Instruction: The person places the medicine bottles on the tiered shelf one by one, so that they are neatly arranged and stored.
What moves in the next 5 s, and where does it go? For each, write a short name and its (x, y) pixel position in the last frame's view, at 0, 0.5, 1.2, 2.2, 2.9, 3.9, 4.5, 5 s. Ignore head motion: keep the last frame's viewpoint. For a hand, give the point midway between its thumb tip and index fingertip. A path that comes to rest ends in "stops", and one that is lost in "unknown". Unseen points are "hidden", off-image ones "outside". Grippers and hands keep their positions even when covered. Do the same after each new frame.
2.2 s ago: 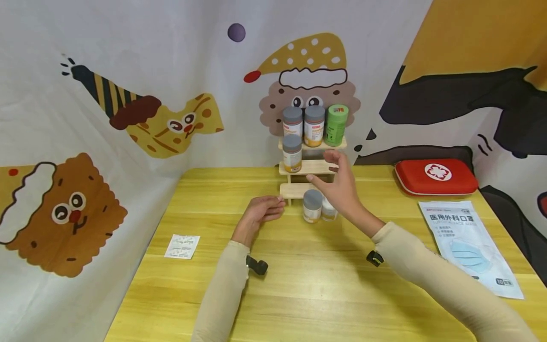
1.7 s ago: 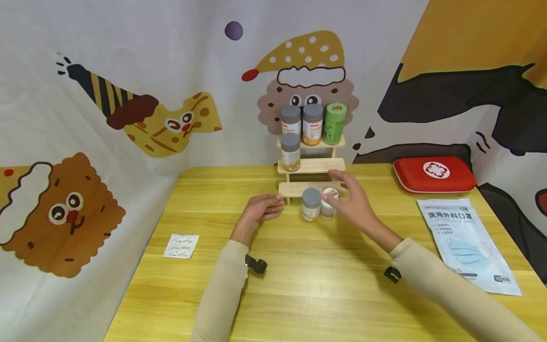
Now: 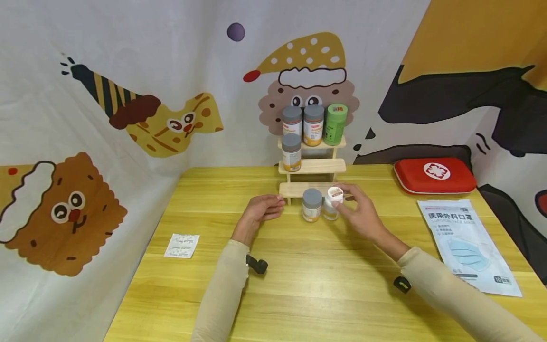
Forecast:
white-capped medicine bottle: (332, 202) (336, 192) (332, 163) (316, 152) stops
right hand: (336, 195) (340, 183) (336, 154) (318, 143) (316, 140) (317, 140) (323, 153) (321, 178)

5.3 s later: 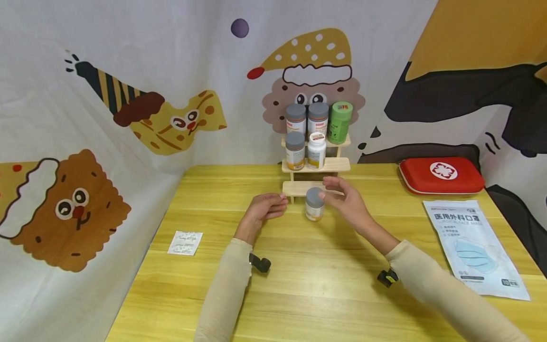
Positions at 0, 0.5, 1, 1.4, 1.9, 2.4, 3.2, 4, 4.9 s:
small gray-capped medicine bottle: (315, 204) (314, 204) (315, 204) (315, 205) (314, 203) (320, 199) (334, 177) (343, 158) (341, 151)
right hand: (324, 186) (320, 196) (319, 198) (317, 199) (317, 196) (322, 191) (337, 169) (347, 148) (346, 141)

